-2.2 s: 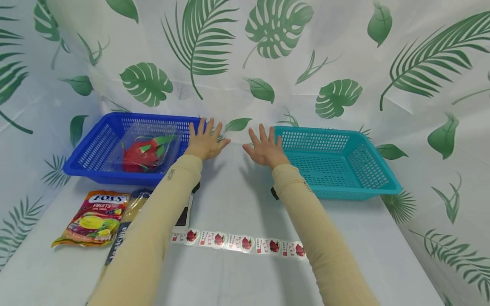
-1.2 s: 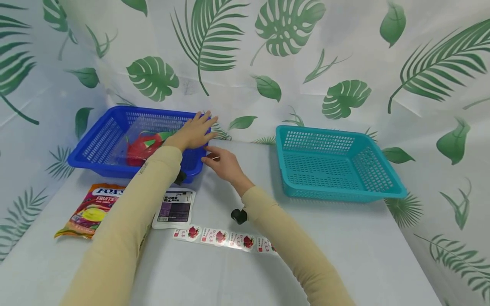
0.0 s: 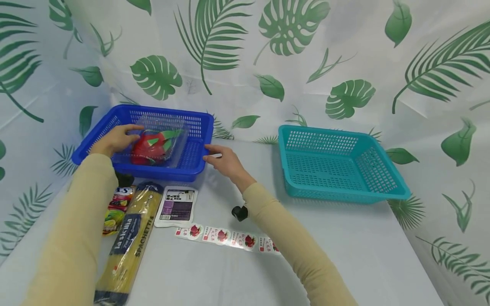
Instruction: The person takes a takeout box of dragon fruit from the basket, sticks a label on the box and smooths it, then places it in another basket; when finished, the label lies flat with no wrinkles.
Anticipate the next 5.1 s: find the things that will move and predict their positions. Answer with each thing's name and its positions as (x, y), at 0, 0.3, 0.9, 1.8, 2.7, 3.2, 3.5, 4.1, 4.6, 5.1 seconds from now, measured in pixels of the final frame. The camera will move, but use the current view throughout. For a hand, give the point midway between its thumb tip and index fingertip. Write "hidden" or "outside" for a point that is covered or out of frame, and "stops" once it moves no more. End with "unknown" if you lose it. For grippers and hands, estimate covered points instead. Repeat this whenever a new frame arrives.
clear takeout box of dragon fruit: (155, 145) (160, 145) (171, 146) (171, 145) (171, 144) (171, 142) (171, 138) (173, 132) (174, 131) (179, 126)
left hand: (151, 132) (159, 134) (165, 138) (166, 137) (166, 135) (165, 132) (163, 127) (163, 119) (164, 116) (169, 109)
right hand: (213, 151) (213, 151) (213, 151) (213, 151) (212, 151) (212, 151) (212, 151) (211, 136) (204, 132) (210, 129)

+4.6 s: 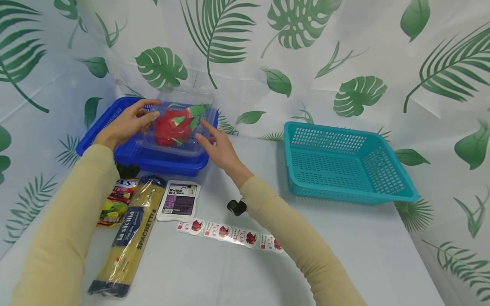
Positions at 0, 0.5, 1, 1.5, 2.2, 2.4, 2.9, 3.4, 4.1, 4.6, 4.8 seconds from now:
clear takeout box of dragon fruit: (178, 124) (182, 120) (188, 114) (196, 112) (211, 118) (213, 119) (217, 121) (220, 124) (232, 130) (239, 138) (242, 141)
left hand: (168, 109) (174, 102) (179, 97) (186, 97) (200, 106) (202, 108) (206, 106) (210, 109) (224, 116) (233, 127) (236, 131)
right hand: (208, 127) (214, 123) (221, 119) (230, 120) (244, 126) (246, 129) (248, 131) (253, 131) (265, 130) (272, 135) (273, 139)

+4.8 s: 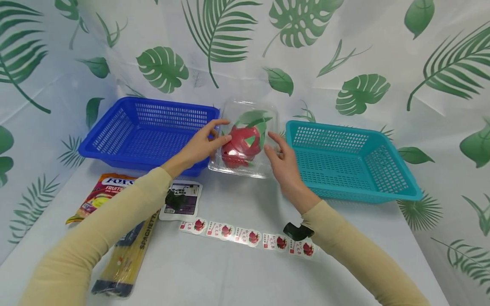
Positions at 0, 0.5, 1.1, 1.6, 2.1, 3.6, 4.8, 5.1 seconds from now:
clear takeout box of dragon fruit: (243, 141) (247, 154) (248, 158) (248, 165) stops
left hand: (238, 131) (244, 143) (246, 148) (243, 156) stops
right hand: (275, 139) (279, 148) (280, 154) (279, 158) (279, 163) unknown

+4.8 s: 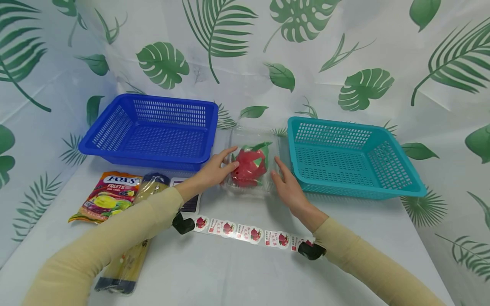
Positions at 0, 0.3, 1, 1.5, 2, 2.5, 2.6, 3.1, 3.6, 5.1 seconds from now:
left hand: (246, 155) (246, 154) (230, 176) (257, 229) (283, 236) (292, 244) stops

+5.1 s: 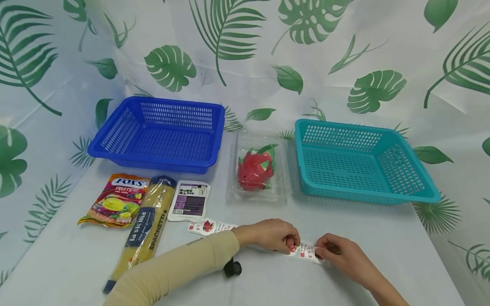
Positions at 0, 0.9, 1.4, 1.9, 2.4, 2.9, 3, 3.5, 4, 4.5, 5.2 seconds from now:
dragon fruit label sticker: (312, 253) (314, 246) (312, 245) (310, 233) (312, 224) (307, 205) (304, 199) (302, 195) (299, 189) (292, 177) (277, 164)
left hand: (300, 248) (306, 238) (314, 242) (313, 232) (317, 226) (314, 205) (312, 200) (309, 194) (305, 187) (299, 176) (284, 161)
right hand: (322, 249) (324, 238) (322, 236) (325, 222) (326, 213) (328, 204) (326, 203) (315, 195) (311, 187) (304, 175) (290, 161)

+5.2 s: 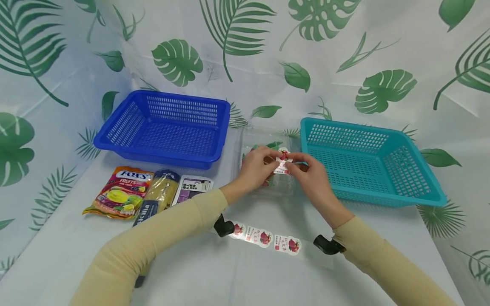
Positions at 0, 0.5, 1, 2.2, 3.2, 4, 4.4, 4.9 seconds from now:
dragon fruit label sticker: (282, 162) (272, 155) (268, 152) stops
left hand: (288, 159) (278, 153) (274, 150) stops
right hand: (294, 159) (283, 153) (279, 149) (278, 152) stops

